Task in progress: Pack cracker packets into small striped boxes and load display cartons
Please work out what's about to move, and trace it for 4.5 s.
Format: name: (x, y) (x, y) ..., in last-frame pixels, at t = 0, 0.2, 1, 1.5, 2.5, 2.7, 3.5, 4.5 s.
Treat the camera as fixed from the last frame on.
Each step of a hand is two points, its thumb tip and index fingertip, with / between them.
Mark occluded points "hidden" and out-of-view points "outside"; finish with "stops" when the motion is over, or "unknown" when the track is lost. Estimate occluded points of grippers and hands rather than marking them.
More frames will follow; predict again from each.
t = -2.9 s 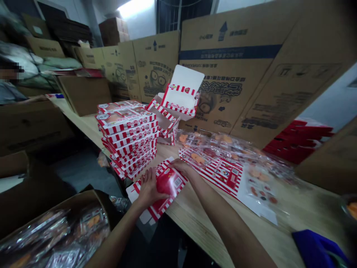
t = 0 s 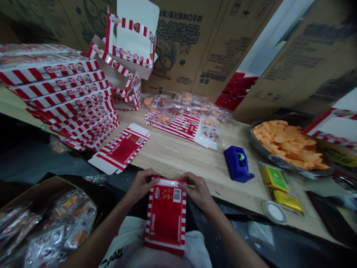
small red-and-white striped box: (166, 214) (168, 214) (168, 210) (170, 206) (167, 202) (160, 210) (163, 171) (161, 170)
left hand: (162, 180)/(161, 180) (163, 177)/(160, 180) (166, 182)/(161, 177) (170, 181)/(165, 175) (180, 170)/(177, 167) (187, 180)/(185, 178) (147, 162)/(136, 148) (160, 170)/(167, 158)
right hand: (179, 183)/(179, 182) (181, 180)/(182, 182) (235, 175)/(234, 170) (249, 169)/(248, 172) (248, 180)/(245, 184) (195, 190)/(199, 192) (177, 164)/(173, 161) unknown

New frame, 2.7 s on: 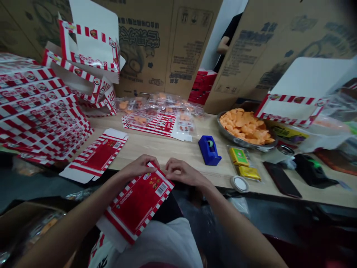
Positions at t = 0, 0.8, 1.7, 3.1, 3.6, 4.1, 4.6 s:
small red-and-white striped box: (137, 203) (140, 167) (143, 167) (145, 162) (148, 186) (146, 207) (141, 209)
left hand: (160, 171)/(160, 169) (122, 162)/(111, 150) (142, 169)/(147, 156) (152, 177)/(149, 151) (144, 173)/(133, 157) (138, 175)/(134, 180) (133, 179)/(138, 178)
right hand: (166, 177)/(172, 179) (152, 158)/(149, 157) unknown

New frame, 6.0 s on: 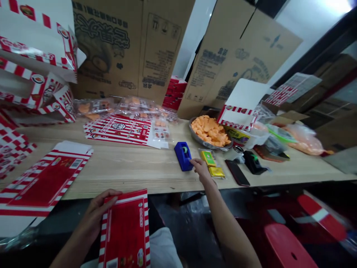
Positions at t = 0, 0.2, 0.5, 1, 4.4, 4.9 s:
small red-and-white striped box: (126, 232) (124, 232) (124, 233) (133, 237) outside outside
left hand: (120, 197)/(119, 195) (121, 198)/(118, 196) (122, 199)/(118, 196) (133, 199)/(131, 197) unknown
right hand: (191, 159)/(192, 162) (189, 159)/(190, 161) (194, 165)/(195, 168) (152, 192)/(156, 192) unknown

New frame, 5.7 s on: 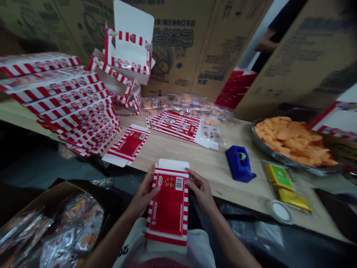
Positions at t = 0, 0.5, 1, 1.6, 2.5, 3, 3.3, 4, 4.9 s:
small red-and-white striped box: (168, 205) (173, 210) (171, 215) (172, 212) (170, 214) (176, 207) (173, 200) (160, 205) (159, 157)
left hand: (160, 185)/(156, 165) (166, 177)/(166, 176) (165, 182)/(168, 181) (167, 178)/(166, 182) (164, 182)/(162, 183) (172, 181)/(168, 176) (175, 170)/(171, 166) (181, 178)/(181, 177) (155, 164)/(165, 155)
right hand: (186, 179)/(184, 168) (189, 181)/(188, 180) (189, 184)/(187, 183) (183, 181)/(187, 184) (216, 180)/(216, 170) (254, 169)/(250, 172) unknown

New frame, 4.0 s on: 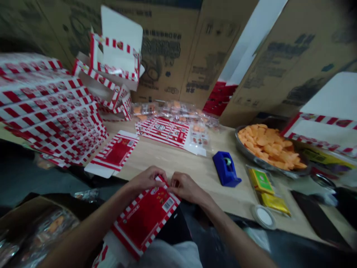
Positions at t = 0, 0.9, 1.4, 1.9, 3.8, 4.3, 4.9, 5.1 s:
small red-and-white striped box: (145, 218) (147, 164) (146, 166) (145, 168) (148, 173) (158, 198) (157, 225) (157, 226)
left hand: (168, 187)/(168, 186) (143, 171)/(153, 162) unknown
right hand: (167, 190)/(171, 186) (157, 113)/(157, 114) unknown

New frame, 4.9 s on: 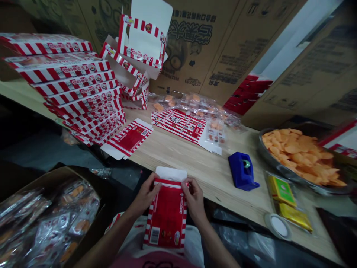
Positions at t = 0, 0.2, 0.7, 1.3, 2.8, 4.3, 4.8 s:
small red-and-white striped box: (167, 212) (168, 213) (168, 215) (171, 214) (173, 215) (179, 215) (178, 217)
left hand: (162, 185)/(160, 184) (163, 180)/(157, 180) (164, 183)/(167, 183) (170, 178)/(167, 182) (170, 182)/(174, 183) (183, 185)/(177, 180) (182, 187)/(177, 181)
right hand: (182, 183)/(182, 185) (184, 181)/(188, 184) (185, 182)/(179, 184) (182, 181)/(186, 184) (190, 186)/(189, 183) (254, 177)/(253, 181) (254, 180)/(254, 183)

